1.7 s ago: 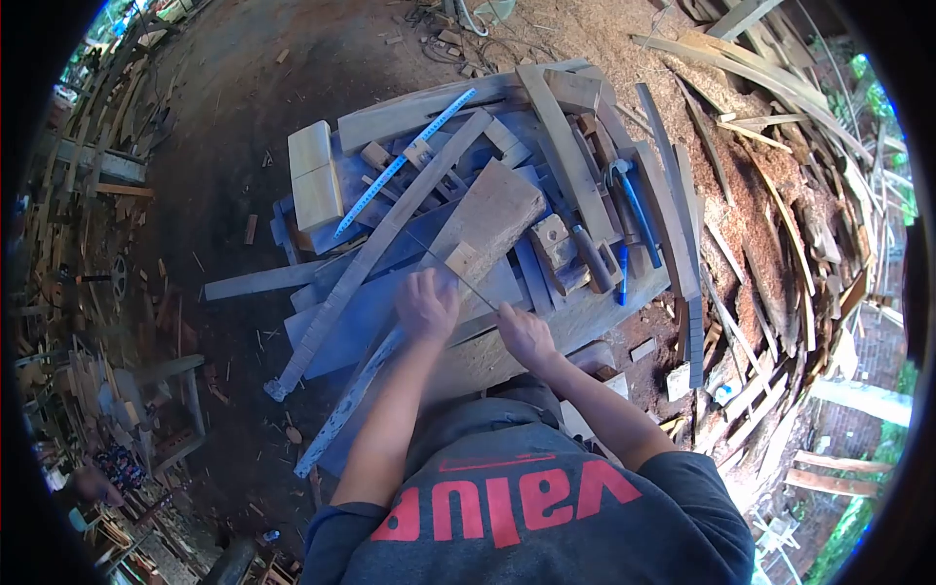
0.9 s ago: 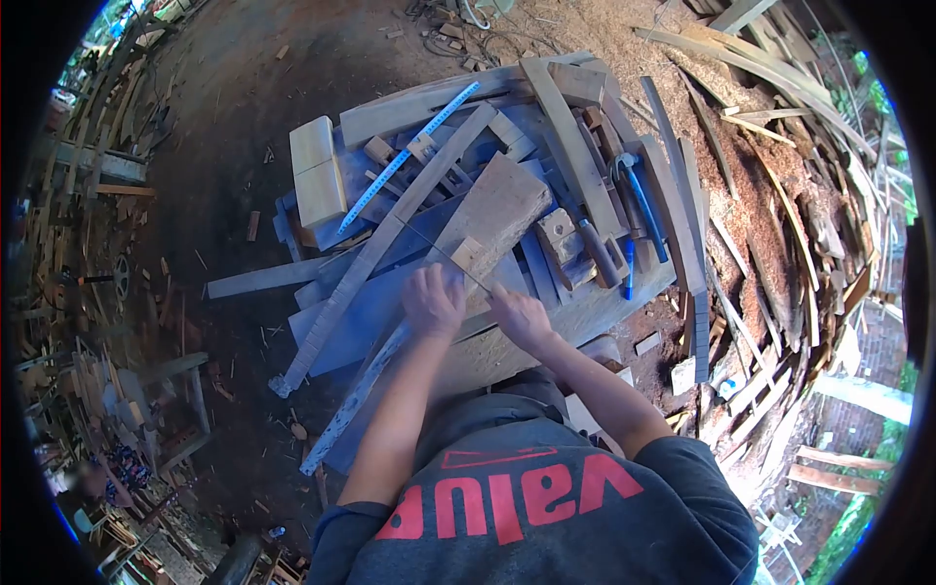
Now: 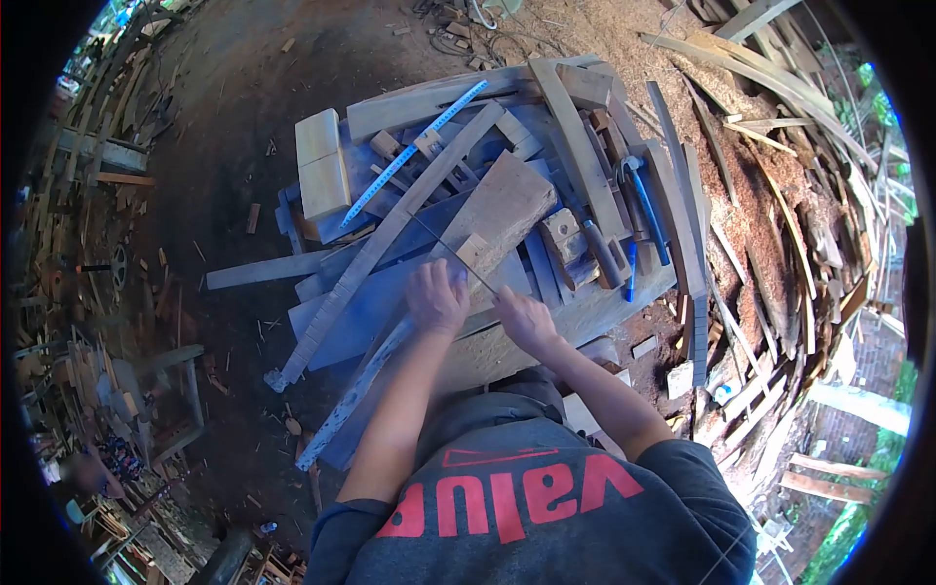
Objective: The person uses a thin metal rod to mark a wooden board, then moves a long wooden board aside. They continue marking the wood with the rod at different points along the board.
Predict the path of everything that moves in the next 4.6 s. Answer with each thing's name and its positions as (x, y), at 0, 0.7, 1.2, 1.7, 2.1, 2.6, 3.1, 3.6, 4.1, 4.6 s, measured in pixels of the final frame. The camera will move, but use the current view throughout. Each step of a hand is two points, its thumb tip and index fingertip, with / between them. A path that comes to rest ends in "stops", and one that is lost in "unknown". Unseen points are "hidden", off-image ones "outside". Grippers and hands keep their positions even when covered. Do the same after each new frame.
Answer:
thin metal rod (saw blade): (450, 252) (437, 240) (435, 236) (439, 237) (433, 233) (440, 240) (451, 250) (460, 260) (459, 259) (517, 303)
right hand: (497, 304)/(505, 301) (483, 288)/(490, 284) (478, 283)/(487, 280) (483, 288)/(491, 286) (477, 282)/(485, 280) (483, 289)/(491, 287) (494, 302)/(504, 301) (502, 306)/(510, 303) (504, 307)/(513, 304) (549, 343)/(556, 340)

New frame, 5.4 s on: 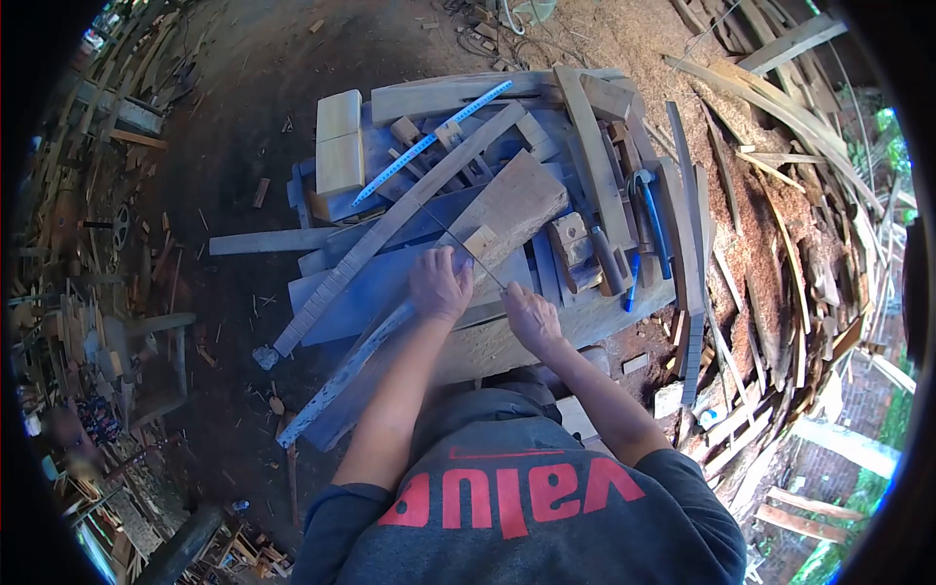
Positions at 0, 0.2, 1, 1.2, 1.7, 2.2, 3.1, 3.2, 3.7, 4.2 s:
thin metal rod (saw blade): (468, 253) (452, 234) (466, 228) (463, 214) (456, 224) (449, 220) (446, 215) (464, 240) (471, 247) (458, 232)
long wooden strip with flaking white paint: (386, 328) (390, 325) (386, 312) (388, 311) (379, 311) (385, 306) (383, 308) stops
left hand: (468, 262)/(451, 250) (468, 263)/(451, 250) (477, 273)/(462, 261) (476, 269)/(459, 256) (438, 226)/(431, 235) stops
right hand: (506, 299)/(515, 298) (487, 278)/(495, 278) (498, 286)/(505, 285) (496, 277)/(506, 280) (490, 282)/(502, 283) (483, 270)/(491, 270) (481, 270)/(491, 270) (499, 296)/(509, 295) (502, 301)/(511, 300) (495, 288)/(504, 287)

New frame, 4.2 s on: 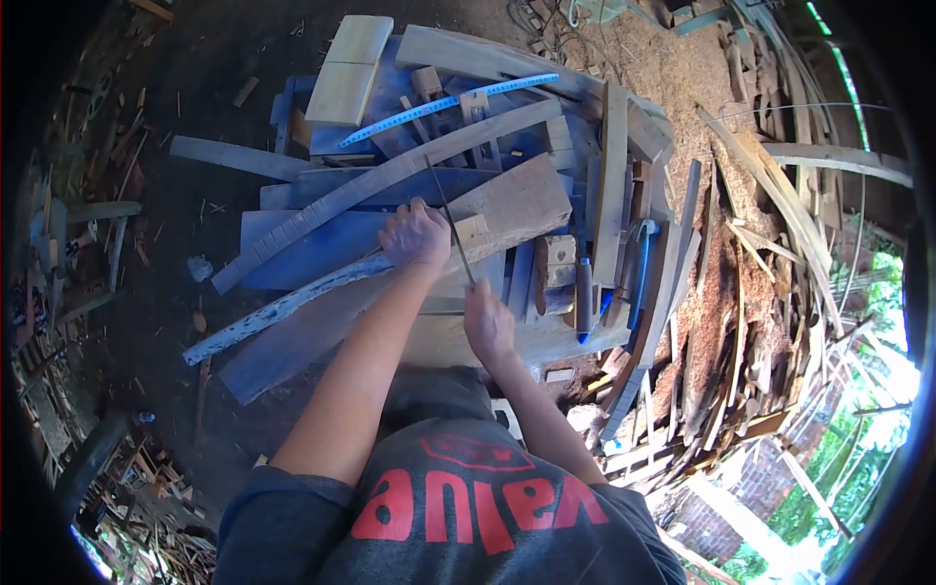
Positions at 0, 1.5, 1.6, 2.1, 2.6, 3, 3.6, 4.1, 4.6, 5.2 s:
thin metal rod (saw blade): (449, 218) (451, 223) (457, 236) (450, 222) (441, 198) (491, 260) (453, 231) (445, 214) (444, 202) (450, 227)
right hand: (469, 291)/(478, 293) (470, 297)/(479, 298) (471, 303)/(480, 304) (468, 292)/(479, 296) (461, 270)/(471, 275) (492, 333)/(502, 337) (470, 297)/(481, 302) (465, 283)/(475, 285) (459, 265)/(468, 267) (474, 300)/(477, 297)

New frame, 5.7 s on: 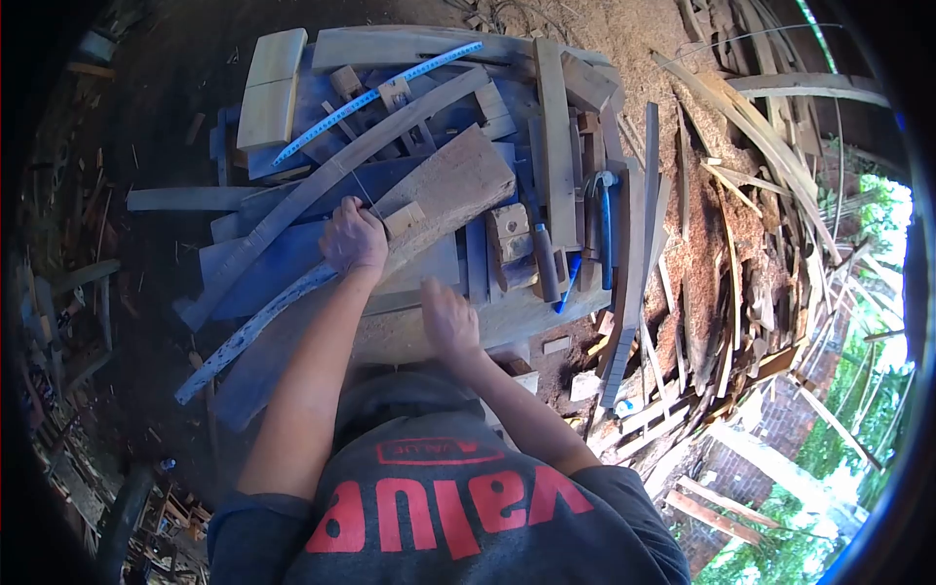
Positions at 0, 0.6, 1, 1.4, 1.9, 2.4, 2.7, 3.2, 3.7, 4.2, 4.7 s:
thin metal rod (saw blade): (386, 228) (373, 206) (368, 198) (367, 197) (374, 202) (493, 312) (482, 289) (483, 300) (448, 327) (447, 334) (472, 333)
long wooden strip with flaking white paint: (297, 291) (294, 288) (293, 287) (294, 288) (296, 289) (297, 286) (288, 288) (315, 270) (332, 266) stops
left hand: (358, 210)/(357, 207) (359, 210)/(356, 206) (360, 210)/(356, 206) (360, 211)/(357, 205) (360, 211)/(356, 205) (359, 202)/(351, 201) (349, 261)/(327, 236) (372, 272)/(361, 241) (328, 309)/(325, 292) (338, 393)/(337, 387) (368, 416)/(365, 414)
right hand: (431, 302)/(432, 298) (405, 260)/(412, 259) (403, 257)/(408, 254) (405, 260)/(411, 257) (402, 256)/(407, 254) (495, 371)/(503, 371) (483, 355)/(491, 357) (481, 368)/(487, 368) (473, 386)/(476, 384) (473, 391)/(474, 392) (519, 381)/(516, 383)

